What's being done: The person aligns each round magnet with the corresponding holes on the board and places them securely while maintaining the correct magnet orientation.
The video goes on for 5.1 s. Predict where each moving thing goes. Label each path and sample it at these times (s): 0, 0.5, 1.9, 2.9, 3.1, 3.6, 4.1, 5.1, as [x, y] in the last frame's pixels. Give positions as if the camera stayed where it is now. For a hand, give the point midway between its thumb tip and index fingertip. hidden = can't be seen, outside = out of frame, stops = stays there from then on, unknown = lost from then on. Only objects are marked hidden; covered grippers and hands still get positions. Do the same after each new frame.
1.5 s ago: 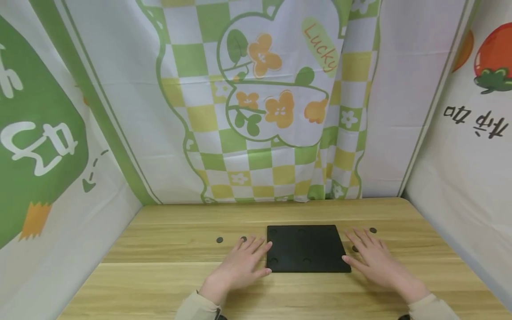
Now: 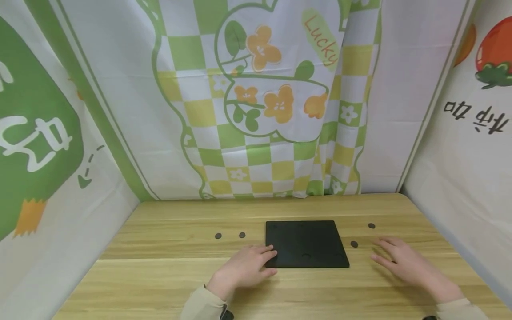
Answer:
right hand: [361, 245] [371, 250] [380, 261] [382, 262] [383, 262] [383, 263] [381, 262] [378, 260]

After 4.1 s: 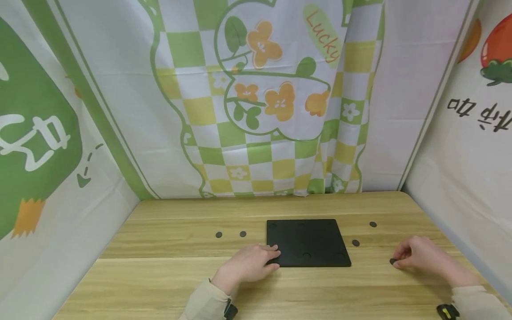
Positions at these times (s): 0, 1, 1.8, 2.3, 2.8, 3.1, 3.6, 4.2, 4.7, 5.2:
round black magnet: [393, 261] [391, 261] [389, 258] [381, 256] [373, 254] [368, 253] [361, 253] [354, 251] [350, 252] [346, 253]
right hand: [383, 261] [380, 260] [380, 257] [372, 254] [364, 253] [360, 251] [354, 250] [347, 249] [343, 250] [339, 251]

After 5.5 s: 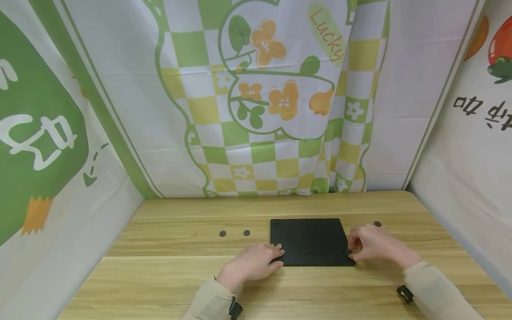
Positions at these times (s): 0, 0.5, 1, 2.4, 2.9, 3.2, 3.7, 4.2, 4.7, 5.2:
right hand: [342, 251] [339, 252] [338, 252] [336, 252] [336, 253] [336, 253] [338, 250] [341, 247] [345, 244] [348, 241]

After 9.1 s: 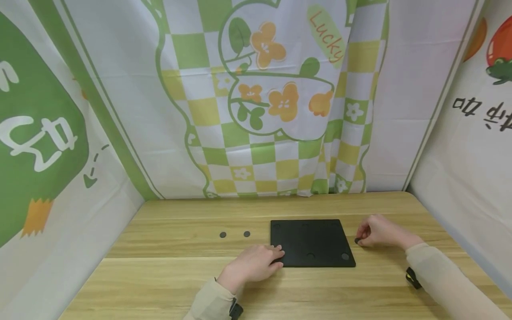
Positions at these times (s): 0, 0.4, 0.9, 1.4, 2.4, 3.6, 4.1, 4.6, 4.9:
round black magnet: [358, 239] [357, 239] [358, 239] [357, 239] [355, 236] [350, 232] [346, 228] [344, 226] [343, 225]
right hand: [349, 239] [349, 239] [349, 239] [349, 238] [347, 235] [343, 230] [340, 228] [337, 227] [336, 225]

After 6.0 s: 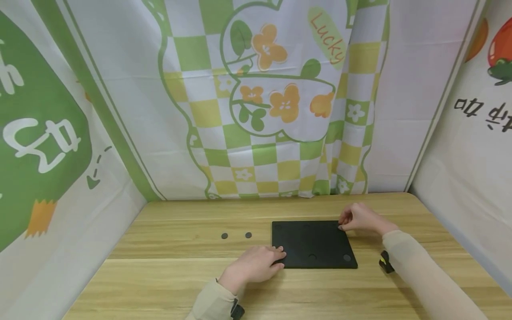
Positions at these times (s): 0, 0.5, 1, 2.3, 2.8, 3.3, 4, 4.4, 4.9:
right hand: [331, 225] [329, 224] [329, 225] [328, 224] [328, 224] [328, 224] [332, 223] [337, 223] [343, 223]

